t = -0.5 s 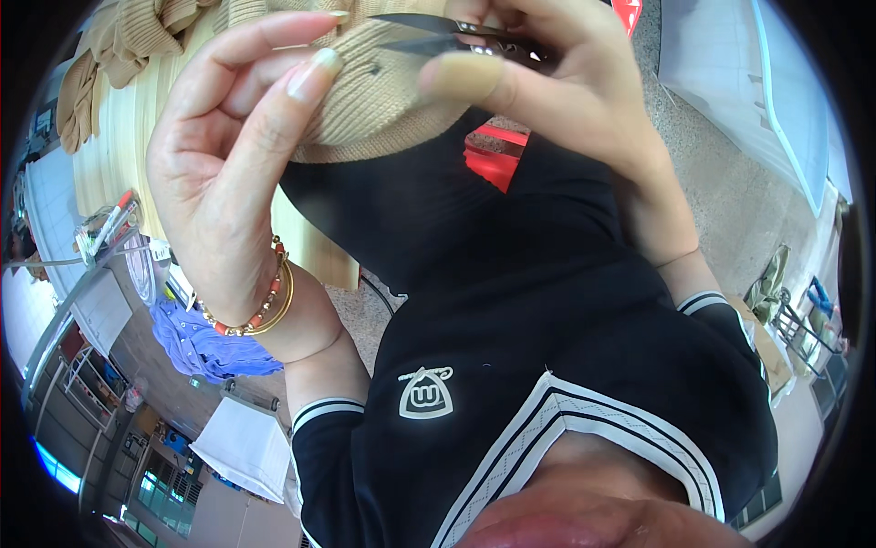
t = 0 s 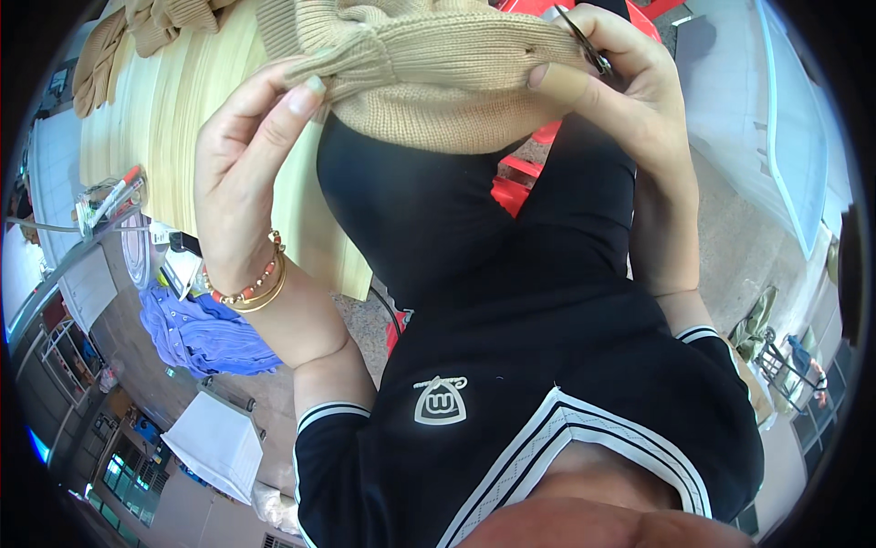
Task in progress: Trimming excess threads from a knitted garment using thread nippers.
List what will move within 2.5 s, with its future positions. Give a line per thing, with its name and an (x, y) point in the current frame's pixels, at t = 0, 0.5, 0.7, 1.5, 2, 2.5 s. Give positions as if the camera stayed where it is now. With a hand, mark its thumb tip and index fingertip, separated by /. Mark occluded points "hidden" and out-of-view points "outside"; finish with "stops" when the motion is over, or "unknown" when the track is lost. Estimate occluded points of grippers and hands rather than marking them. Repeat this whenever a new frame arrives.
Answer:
beige knitted garment: (418, 75) (363, 59) (371, 51) (384, 56) (378, 63) (374, 53)
black thread nippers: (586, 44) (386, 64) (396, 55) (416, 59) (410, 69) (406, 57)
left hand: (314, 101)/(322, 66) (272, 51)/(311, 48) (288, 36)/(321, 55) (322, 28)/(355, 35) (313, 44)/(348, 34) (314, 37)/(348, 31)
right hand: (552, 107)/(569, 70) (404, 77)/(358, 10) (409, 96)/(373, 22) (439, 65)/(390, 11) (424, 68)/(380, 27) (425, 76)/(392, 28)

